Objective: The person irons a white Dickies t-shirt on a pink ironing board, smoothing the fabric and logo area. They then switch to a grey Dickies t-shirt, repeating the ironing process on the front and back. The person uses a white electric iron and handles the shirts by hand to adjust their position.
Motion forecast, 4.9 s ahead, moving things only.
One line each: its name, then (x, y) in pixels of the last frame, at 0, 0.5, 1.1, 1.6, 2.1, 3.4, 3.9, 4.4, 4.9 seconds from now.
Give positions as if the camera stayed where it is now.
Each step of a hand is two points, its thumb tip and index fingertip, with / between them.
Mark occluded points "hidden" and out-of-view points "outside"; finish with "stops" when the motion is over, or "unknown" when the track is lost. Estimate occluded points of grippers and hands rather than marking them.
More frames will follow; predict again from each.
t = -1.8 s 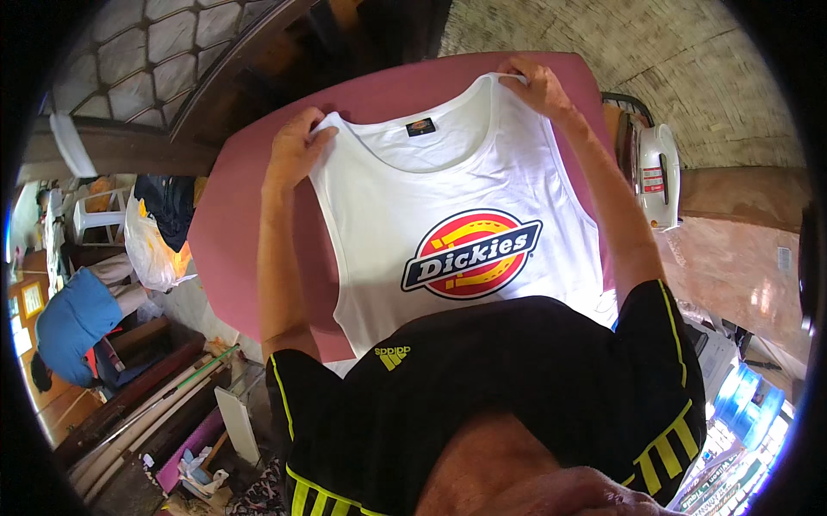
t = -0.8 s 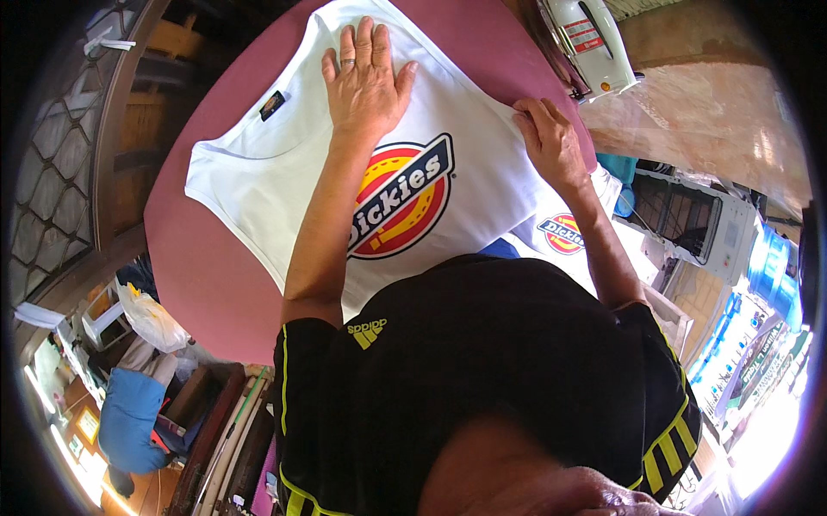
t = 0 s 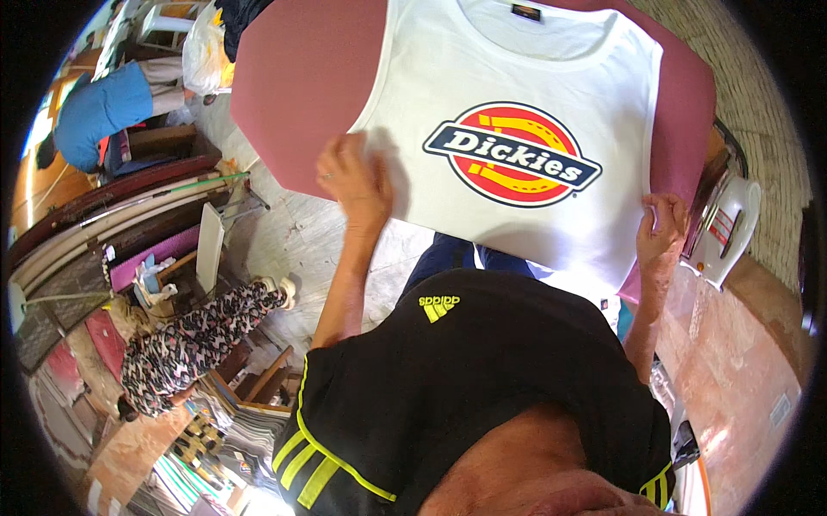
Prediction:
white electric iron: (726, 230) (726, 230) (726, 230) (718, 227) (660, 229) (640, 203) (599, 281) (654, 201) (660, 98)
left hand: (383, 151)/(364, 134) (356, 144)/(343, 141) (499, 69)/(485, 28) (644, 164)/(647, 109) (626, 79)/(637, 50) (633, 25)/(628, 19) (625, 13)/(620, 6) (628, 25)/(619, 16) (623, 14)/(623, 9)
right hand: (650, 204)/(650, 193) outside (724, 174)/(742, 165) (737, 216)/(729, 219) (670, 231)/(691, 218) (655, 204)/(669, 202) (599, 311)/(617, 300) (664, 208)/(676, 207) (686, 71)/(698, 62)

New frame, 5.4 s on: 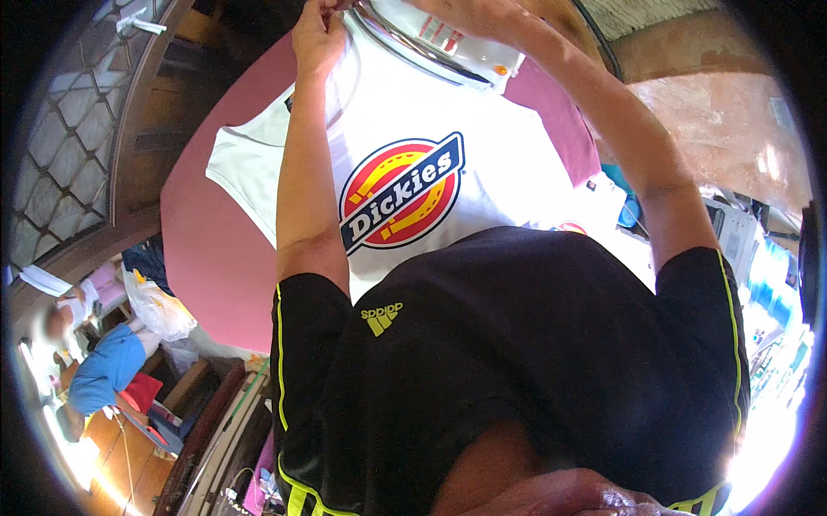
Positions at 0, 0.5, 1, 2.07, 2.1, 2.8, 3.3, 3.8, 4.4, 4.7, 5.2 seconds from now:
white electric iron: (437, 39) (548, 166) (527, 126) (422, 26) (419, 26) (443, 50) (416, 62) (332, 128) (281, 147) (271, 142) (257, 148)
left hand: (335, 10)/(332, 7) (402, 0)/outside outside (346, 12)/(338, 14) (344, 12)/(337, 14) (335, 13)/(331, 15) (223, 148)/(209, 138) (222, 129)/(217, 141) (218, 126)/(219, 129) (214, 156)/(213, 157) (215, 153)/(214, 151)
right hand: outside (566, 177)/(578, 163) (542, 131)/(553, 113) outside outside (436, 30)/(438, 10) (416, 46)/(412, 29) (345, 125)/(327, 104) (258, 145)/(270, 114) (223, 126)/(244, 99) (206, 131)/(236, 118)

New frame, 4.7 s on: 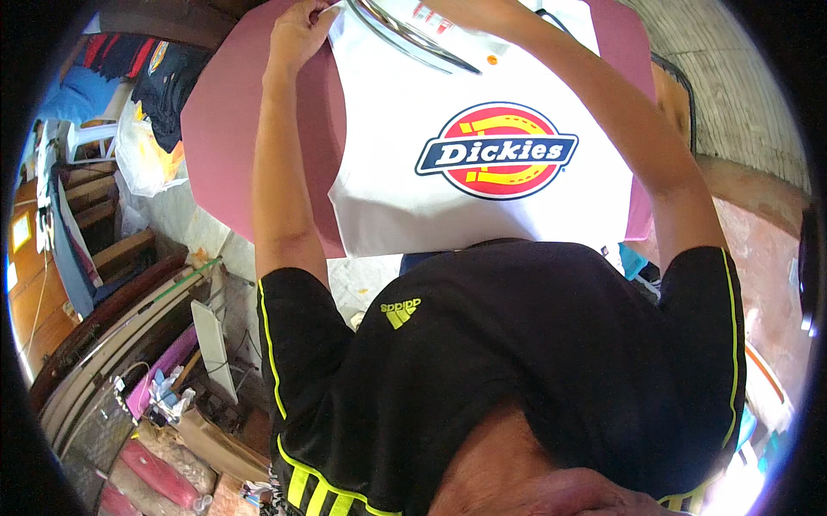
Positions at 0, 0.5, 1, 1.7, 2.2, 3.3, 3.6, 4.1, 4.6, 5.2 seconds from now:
white Dickies tank top: (495, 130) (497, 128) (492, 129) (490, 128) (488, 132) (477, 173) (489, 145) (496, 143) stops
white electric iron: (420, 28) (397, 24) (389, 24) (410, 30) (401, 33) (358, 150) (346, 209) (319, 236) (609, 153) (506, 278)
left hand: (328, 10)/(324, 12) (334, 8)/(332, 6) (330, 10)/(328, 4) (320, 14)/(318, 14) (296, 19)/(302, 15) (320, 231)/(307, 236) (354, 243)/(341, 238) (351, 267)/(347, 265) (366, 176)/(337, 153) (374, 176)/(355, 141)
right hand: outside outside outside outside/(404, 9) (382, 2)/outside (361, 140)/(354, 120) (348, 202)/(335, 181) (298, 247)/(294, 208) (636, 156)/(627, 123) (521, 293)/(533, 271)

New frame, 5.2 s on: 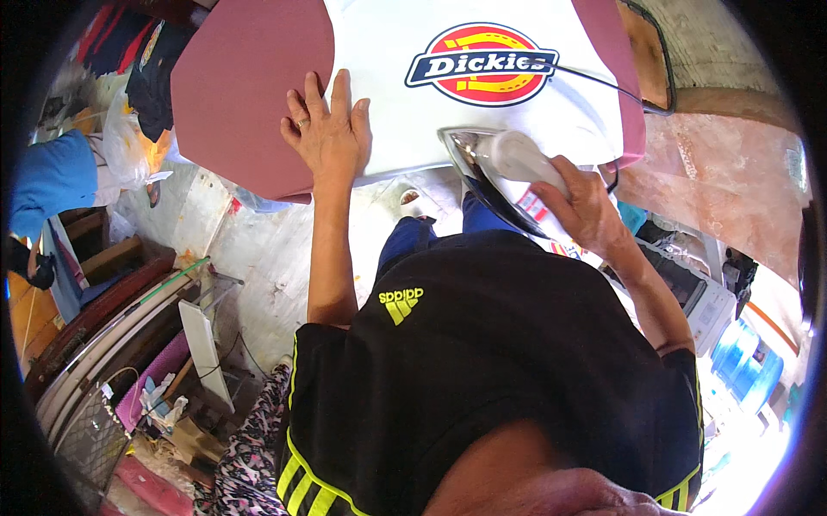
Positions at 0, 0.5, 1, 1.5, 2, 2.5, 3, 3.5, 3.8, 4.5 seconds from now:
white electric iron: (513, 178) (478, 156) (480, 149) (554, 149) (601, 197) (626, 144) outside outside (569, 9) (546, 2)
left hand: (363, 102)/(343, 73) (354, 108)/(348, 78) (352, 109)/(345, 81) (342, 110)/(333, 82) (584, 112)/(603, 101) (512, 31)/(511, 7) (514, 40)/(510, 8) outside outside outside
right hand: (533, 187)/(540, 171) (492, 182)/(507, 165) (486, 180)/(502, 158) (568, 183)/(577, 156) (614, 225)/(618, 207) (655, 153)/(643, 154) outside outside (585, 12)/outside outside

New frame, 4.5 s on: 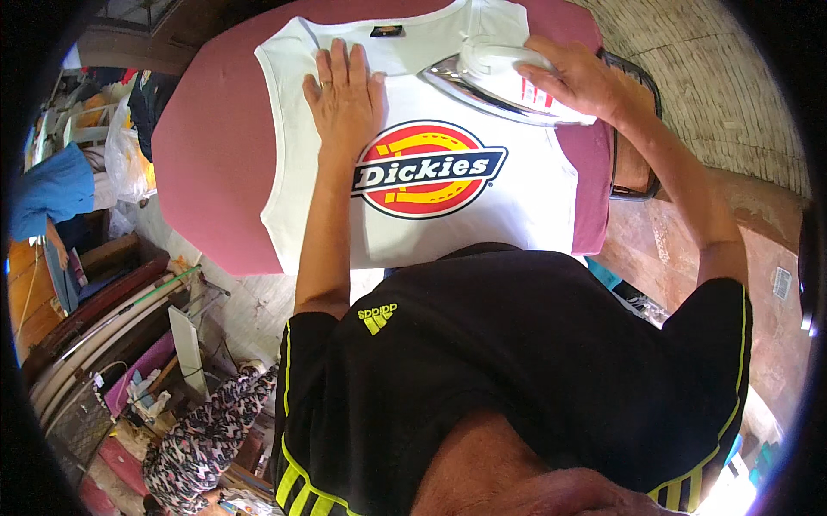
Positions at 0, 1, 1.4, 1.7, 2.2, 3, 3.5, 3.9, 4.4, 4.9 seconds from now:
white electric iron: (507, 84) (436, 80) (429, 78) (399, 82) (371, 87) (539, 22) (450, 34) (442, 31) (448, 30) (461, 35)
left hand: (378, 76)/(357, 47) (342, 63)/(348, 38) (323, 58)/(313, 38) (310, 63)/(312, 46) (315, 55)/(313, 50) (313, 54)/(309, 36) stops
right hand: (520, 71)/(515, 51) (449, 63)/(451, 46) (440, 64)/(444, 44) (399, 62)/(409, 45) (350, 71)/(363, 53) outside (449, 11)/(454, 2) (432, 1)/outside outside outside

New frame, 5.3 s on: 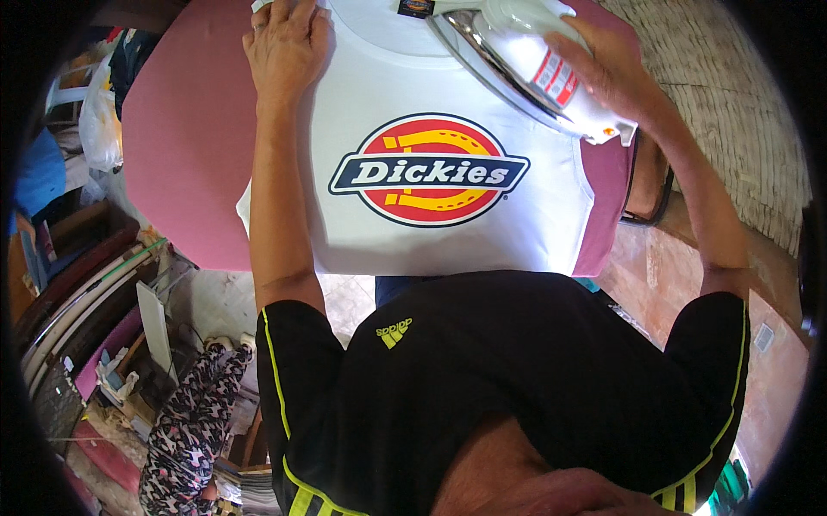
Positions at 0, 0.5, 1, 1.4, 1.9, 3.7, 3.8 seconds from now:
white electric iron: (527, 64) (478, 62) (387, 62) (362, 45) (337, 12) (593, 163) (601, 166)
left hand: (320, 14)/outside (309, 14)/outside (285, 3)/outside outside outside (299, 214)/(254, 189) (297, 214)/(251, 190)
right hand: (550, 44)/(550, 41) (494, 45)/(506, 25) (390, 38)/(418, 16) (347, 1)/outside outside (626, 162)/(628, 142) (633, 166)/(634, 147)

